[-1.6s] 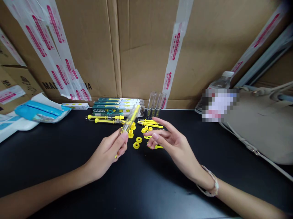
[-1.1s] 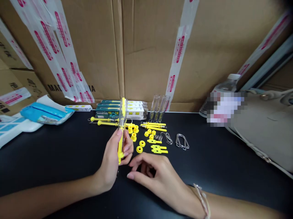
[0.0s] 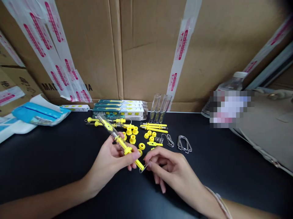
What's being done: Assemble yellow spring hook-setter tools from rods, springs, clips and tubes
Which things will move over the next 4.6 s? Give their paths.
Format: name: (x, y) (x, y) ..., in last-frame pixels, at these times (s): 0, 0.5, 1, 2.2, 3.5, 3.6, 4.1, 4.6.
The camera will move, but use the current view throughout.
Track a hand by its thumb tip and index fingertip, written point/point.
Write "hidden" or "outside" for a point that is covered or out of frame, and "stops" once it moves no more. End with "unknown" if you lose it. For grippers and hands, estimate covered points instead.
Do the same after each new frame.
clear plastic tube: (111, 130) (111, 135) (111, 135) (119, 127) (116, 133) stops
yellow rod with spring and collar: (129, 151) (130, 161) (130, 160) (132, 163) (135, 163) (136, 163) (135, 164) (135, 166)
metal wire hook: (144, 168) (144, 179) (146, 173) hidden (152, 194) (152, 195) (149, 196) (149, 196)
left hand: (142, 153)/(124, 137) (147, 175)/(126, 150) (145, 168)/(128, 147) (139, 146)/(135, 147) (133, 145)/(132, 148) stops
right hand: (144, 162)/(143, 163) (142, 171)/(141, 171) (136, 189)/(139, 168) (127, 180)/(126, 181) (136, 167)/(142, 191) (135, 168)/(142, 192) (135, 170)/(134, 189) (134, 171)/(126, 176)

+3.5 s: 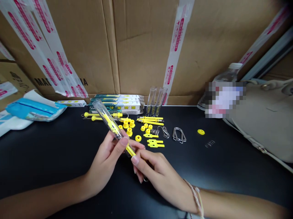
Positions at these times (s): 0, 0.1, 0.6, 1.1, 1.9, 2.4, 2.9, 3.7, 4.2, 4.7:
clear plastic tube: (111, 125) (110, 125) (110, 125) (110, 124) (99, 121) (81, 109) (123, 97) (185, 97) (135, 106) (144, 125)
yellow rod with spring and collar: (130, 152) (131, 152) (130, 153) (130, 154) (132, 160) (137, 162) (132, 172) (141, 175) (154, 145) (149, 151)
metal wire hook: (146, 179) (146, 179) (144, 180) (143, 181) (152, 192) hidden hidden hidden hidden hidden
left hand: (128, 135)/(127, 139) (126, 136)/(127, 139) (126, 134)/(126, 140) (127, 134)/(126, 139) (113, 124)/(117, 131) (98, 114)/(101, 119) (138, 110)/(133, 103) (178, 115)/(180, 104) (146, 121)/(144, 110) (152, 133)/(155, 122)
right hand: (131, 156)/(138, 177) (130, 156)/(137, 178) (130, 158)/(130, 175) (129, 159)/(123, 164) (131, 162)/(122, 147) (137, 160)/(126, 153) (133, 174)/(119, 164) (144, 181)/(127, 165) (153, 135)/(148, 122) (142, 142)/(141, 140)

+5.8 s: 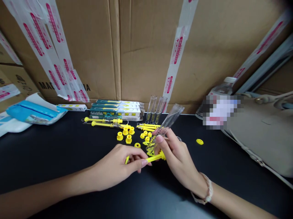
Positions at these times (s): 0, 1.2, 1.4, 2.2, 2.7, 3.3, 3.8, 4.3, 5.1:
clear plastic tube: (165, 128) (168, 110) stops
yellow rod with spring and collar: (151, 159) (131, 158) (132, 159) (132, 159) (133, 160) (137, 172) (138, 165) (138, 168) (134, 162)
metal wire hook: hidden (149, 155) (149, 158) (150, 159) (151, 160) (157, 178) (154, 168) (152, 174) (149, 169)
yellow plastic ring: (200, 142) (200, 142) (200, 142) (200, 142) (200, 142) (187, 134) (140, 137) (137, 142) (142, 145)
left hand: (149, 161)/(149, 170) (139, 157)/(139, 158) (138, 158)/(141, 157) (140, 159)/(140, 159) (140, 159)/(141, 160) (140, 173)/(149, 170) (136, 166)/(143, 165) (131, 170)/(142, 171) (129, 166)/(138, 165)
right hand: (157, 136)/(154, 138) (165, 117)/(166, 115) (164, 118)/(164, 115) unknown

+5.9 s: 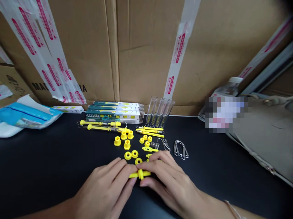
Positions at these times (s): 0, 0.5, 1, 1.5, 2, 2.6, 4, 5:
yellow rod with spring and collar: (135, 175) (133, 179) (128, 171) (126, 169) (136, 159) (138, 154) (138, 153) (131, 163)
metal wire hook: (148, 181) (147, 175) (147, 168) (146, 163) hidden hidden hidden (152, 159)
left hand: (133, 178)/(138, 179) (140, 182)/(139, 173) (135, 172)/(136, 165) (135, 172)/(133, 165) (121, 161)/(129, 150) (121, 156)/(122, 148) (123, 155)/(108, 153) (123, 168)/(132, 161)
right hand: (144, 183)/(138, 169) (147, 185)/(139, 177) (147, 173)/(143, 159) (148, 169)/(146, 159) (157, 159)/(145, 152) (158, 158)/(153, 152) (155, 156)/(150, 153) (151, 163)/(143, 156)

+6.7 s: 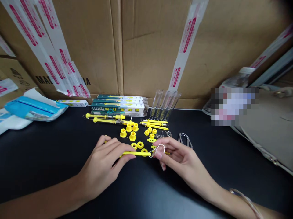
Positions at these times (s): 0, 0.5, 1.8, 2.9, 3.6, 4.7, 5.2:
yellow rod with spring and collar: (135, 153) (136, 153) (140, 165) (141, 171) (140, 165) (140, 158) (138, 164)
metal wire hook: (157, 150) (153, 158) (143, 172) (141, 179) (142, 170) (145, 157) (143, 161)
left hand: (133, 152)/(134, 154) (132, 155)/(139, 150) (143, 170)/(135, 171) (135, 168)/(130, 179) (146, 183)/(139, 168) (134, 159)/(138, 156) (135, 162)/(143, 158)
right hand: (156, 151)/(153, 147) (150, 168)/(145, 151) (146, 158)/(152, 180) (147, 160)/(155, 183) (147, 156)/(147, 169) (142, 170)/(141, 162) (145, 156)/(142, 158)

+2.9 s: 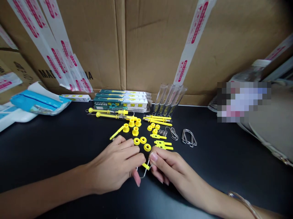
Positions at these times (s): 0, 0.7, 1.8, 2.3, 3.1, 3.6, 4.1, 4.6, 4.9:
yellow rod with spring and collar: (143, 165) (142, 159) (143, 152) (140, 158) (139, 164) (141, 163) (142, 164) (143, 161) (141, 155)
metal wire hook: (144, 173) (145, 164) (148, 152) (146, 155) (140, 166) (140, 167) (139, 169) (144, 168) (144, 160)
left hand: (138, 162)/(133, 172) (149, 177)/(141, 162) (137, 153)/(141, 151) (137, 156)/(146, 152) (127, 155)/(131, 170) (128, 157)/(132, 170) (130, 158)/(133, 172) (135, 155)/(138, 165) (136, 153)/(148, 144)
right hand: (150, 154)/(158, 177) (150, 150)/(150, 163) (145, 164)/(144, 156) (149, 150)/(145, 152) (153, 160)/(148, 172) (161, 171)/(148, 173) (161, 171)/(148, 174) (151, 153)/(147, 154) (144, 167)/(147, 148)

